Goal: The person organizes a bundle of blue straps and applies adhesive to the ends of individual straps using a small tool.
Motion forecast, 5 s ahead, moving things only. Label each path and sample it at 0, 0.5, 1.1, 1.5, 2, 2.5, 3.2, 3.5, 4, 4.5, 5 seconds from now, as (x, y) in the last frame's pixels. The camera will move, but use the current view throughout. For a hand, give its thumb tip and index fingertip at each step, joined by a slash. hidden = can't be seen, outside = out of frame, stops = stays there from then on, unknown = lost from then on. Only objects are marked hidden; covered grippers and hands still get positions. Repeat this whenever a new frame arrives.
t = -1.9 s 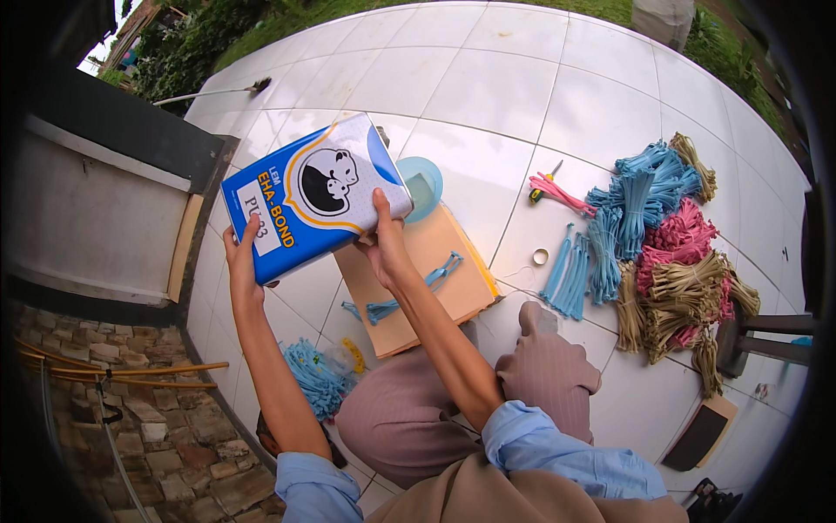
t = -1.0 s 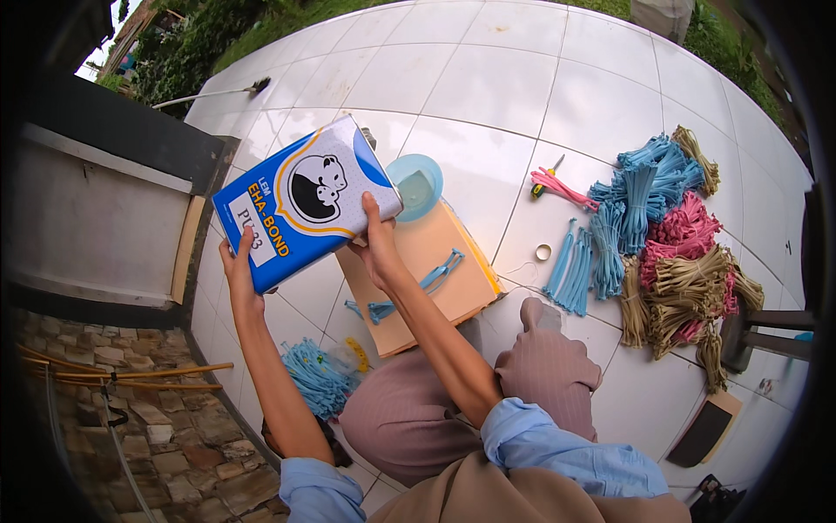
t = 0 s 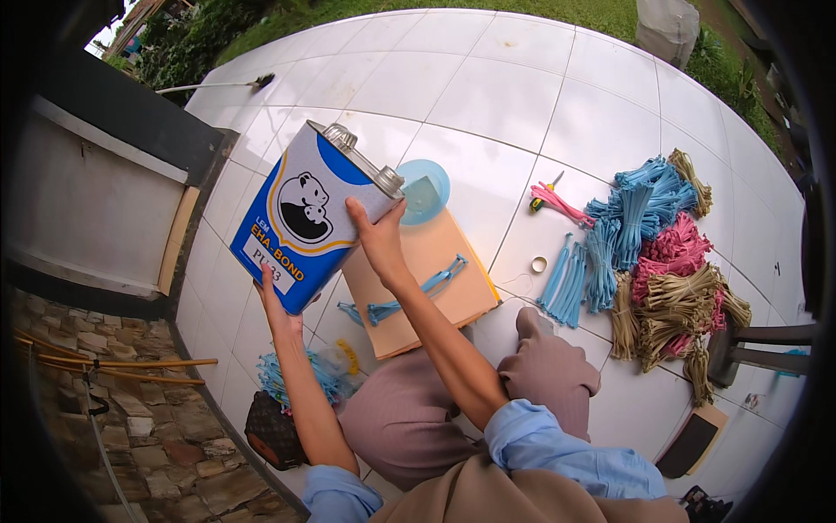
blue and white metal glue can: (315, 216) (299, 215) (327, 134) (539, 129) (506, 185) (501, 197) stops
left hand: (263, 263)/(265, 255) (286, 276)/(297, 256) (364, 211)/(386, 193) (486, 111)/(493, 129) (507, 198)/(477, 199) (503, 212)/(473, 212) (501, 214)/(472, 213) unknown
right hand: (349, 199)/(394, 187) (295, 205)/(372, 146) (293, 152)/outside (527, 142)/(627, 75) (510, 220)/(562, 169) (505, 231)/(551, 185) (551, 228)/(543, 189) (551, 228)/(544, 191) (561, 210)/(541, 189) stops

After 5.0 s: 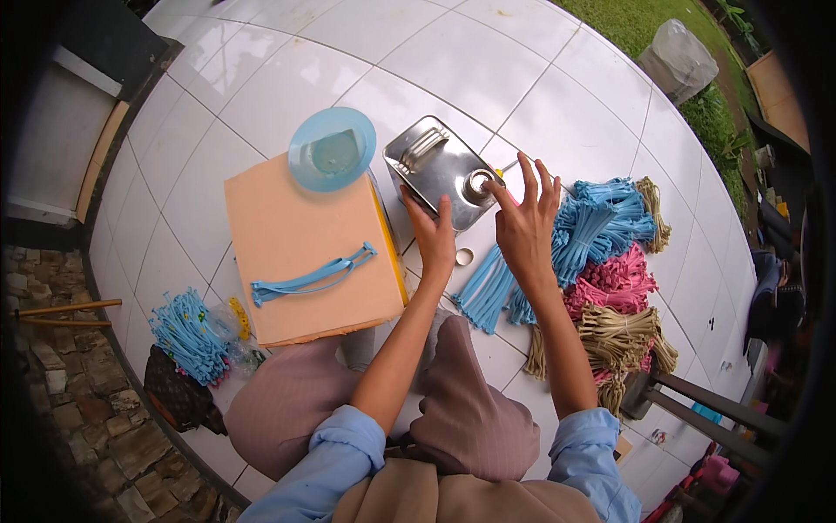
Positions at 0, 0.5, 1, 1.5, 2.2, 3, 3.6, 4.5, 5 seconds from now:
blue and white metal glue can: (439, 175) (437, 175) (437, 175) (437, 175) (437, 175) (437, 175) (437, 175) (420, 173) (432, 168)
small round metal screw cap: (464, 256) (464, 256) (464, 256) (464, 256) (464, 256) (465, 259) (533, 186) (478, 182) (485, 173)
left hand: (444, 195)/(404, 184) (444, 185)/(401, 155) (312, 127)/(297, 122) (329, 146)/(322, 124) (318, 80)/(299, 67) (455, 265)/(454, 252) (475, 201)/(475, 171) (453, 206)/(450, 172) (450, 201)/(409, 178)
right hand: (508, 206)/(494, 186) (506, 167)/(491, 138) (362, 193)/(352, 166) (386, 187)/(373, 174) (577, 187)/(602, 175) (460, 272)/(470, 235) (525, 204)/(543, 156) (474, 199)/(479, 157) (475, 177)/(491, 142)

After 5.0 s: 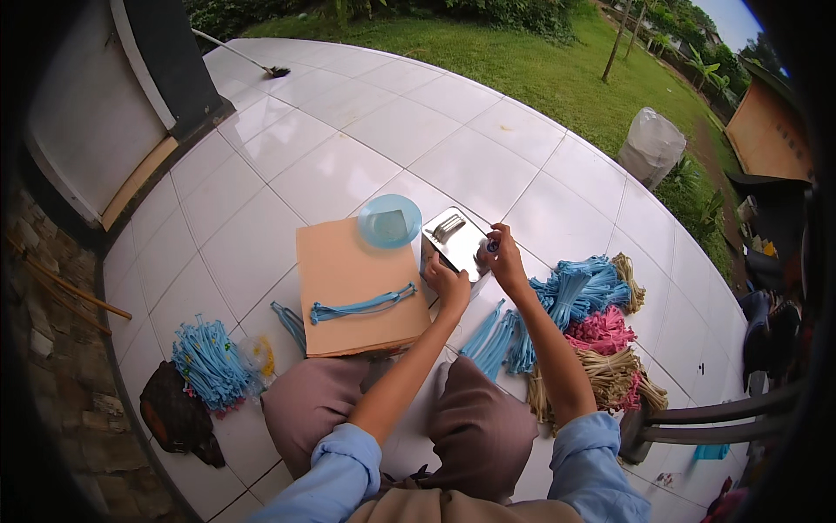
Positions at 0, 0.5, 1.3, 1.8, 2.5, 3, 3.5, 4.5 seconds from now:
blue and white metal glue can: (455, 243) (460, 246) (467, 232) stops
small round metal screw cap: (491, 246) (496, 246) (505, 224) stops
small bunch of light blue straps: (363, 306) (363, 306) (363, 306) (363, 306) (357, 302) (396, 249) (409, 291) (450, 293)
left hand: (465, 270)/(435, 252) (479, 266)/(447, 255) (487, 249)/(456, 240) (483, 244)/(466, 225) (343, 293)/(337, 315) (391, 273)/(397, 264) (369, 252)/(384, 251) (441, 271)/(470, 295)
right hand: (483, 251)/(495, 226) (491, 252)/(498, 230) (500, 234)/(503, 212) (496, 226)/(515, 191) (392, 303)/(384, 267) (404, 300)/(444, 252) (504, 265)/(547, 245) (526, 246)/(572, 214)

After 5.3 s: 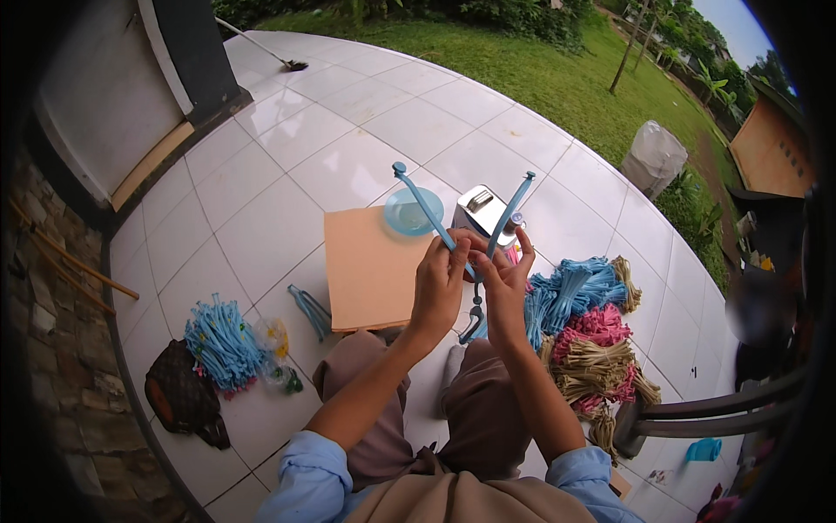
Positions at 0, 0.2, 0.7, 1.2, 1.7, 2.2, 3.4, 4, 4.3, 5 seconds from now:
small bunch of light blue straps: (470, 261) (463, 259) (375, 262) (379, 279) (382, 277) (385, 277) (442, 234) (515, 268) (516, 248) (527, 231)
left hand: (464, 237)/(475, 241) (462, 242)/(460, 247) (395, 253)/(376, 259) (386, 266)/(375, 280) (392, 264)/(378, 279) (395, 262)/(381, 278) (426, 206)/(414, 186) (526, 269)/(543, 263) (517, 241)/(528, 227) (479, 191)/(488, 173)
right hand: (482, 254)/(515, 229) (482, 248)/(517, 221) (467, 242)/(467, 224) (426, 243)/(425, 229) (431, 249)/(421, 229) (416, 266)/(399, 247) (455, 272)/(478, 240) (536, 238)/(553, 219) (523, 258)/(547, 225) (532, 218)/(589, 162)

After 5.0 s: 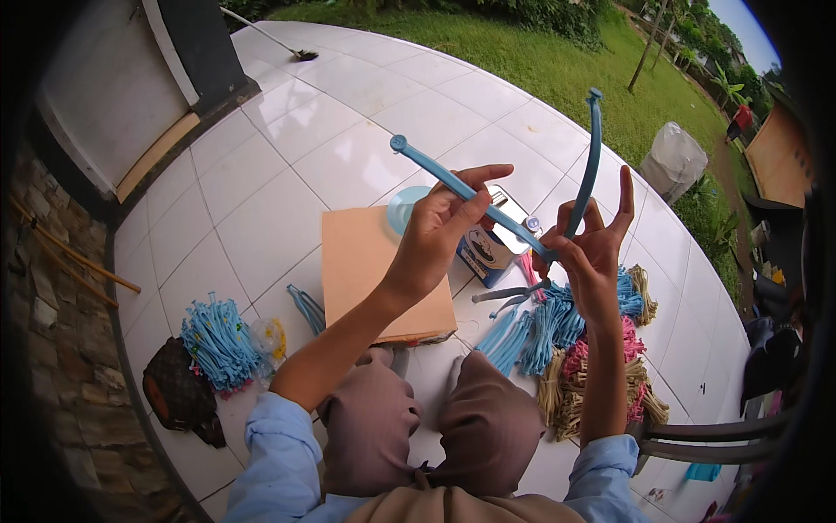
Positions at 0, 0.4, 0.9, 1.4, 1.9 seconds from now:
small bunch of light blue straps: (549, 251) (517, 247) (444, 261) stops
left hand: (494, 202)/(506, 178) (423, 230)/(411, 222) (385, 274)/(388, 266) (383, 279)/(404, 268) (389, 286)/(411, 264)
right hand: (555, 236)/(624, 171) (524, 249)/(585, 165) (457, 260)/(487, 203) (447, 262)/(473, 206) (452, 260)/(472, 211)

